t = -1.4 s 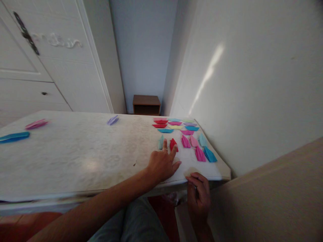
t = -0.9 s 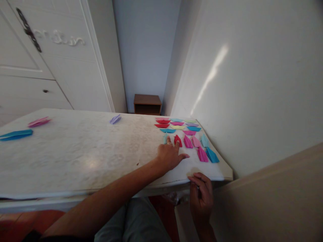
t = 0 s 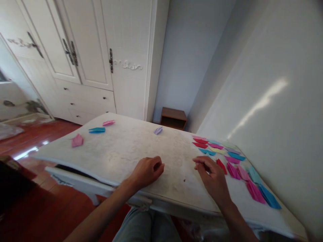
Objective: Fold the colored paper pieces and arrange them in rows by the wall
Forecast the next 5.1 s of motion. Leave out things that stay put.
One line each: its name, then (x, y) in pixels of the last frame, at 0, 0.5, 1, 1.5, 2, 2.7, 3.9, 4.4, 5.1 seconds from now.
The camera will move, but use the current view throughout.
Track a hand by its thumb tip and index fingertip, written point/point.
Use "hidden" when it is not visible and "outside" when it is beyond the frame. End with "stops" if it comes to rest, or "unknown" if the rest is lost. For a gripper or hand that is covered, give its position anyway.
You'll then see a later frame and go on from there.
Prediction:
lavender folded paper: (158, 130) (157, 132) (157, 131) (159, 143) (219, 182) (246, 191) hidden hidden hidden
pink folded paper: (77, 141) (77, 141) (77, 141) (77, 141) (77, 141) (77, 141) (77, 141) (73, 143) (125, 147)
left hand: (163, 164)/(159, 170) (156, 159)/(153, 167) (156, 159)/(153, 166) (154, 155)/(151, 163) (160, 157)/(156, 164) (182, 169)/(178, 174) (78, 138)/(70, 132) (80, 143)/(76, 134) (131, 139)/(129, 141)
right hand: (197, 163)/(193, 161) (154, 130)/(160, 133) (154, 132)/(157, 127) (159, 141)/(159, 139) (221, 175)/(218, 174) (247, 181)/(241, 179) unknown

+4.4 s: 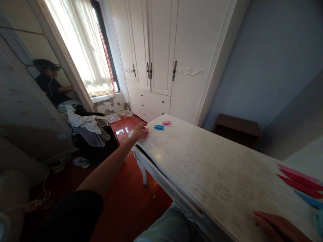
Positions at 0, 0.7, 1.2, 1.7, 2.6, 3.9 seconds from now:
pink folded paper: (146, 132) (185, 146) (319, 204) outside outside outside
left hand: (149, 133)/(147, 126) (192, 140)/(187, 142) outside/(303, 193) outside outside (199, 163)/(198, 170)

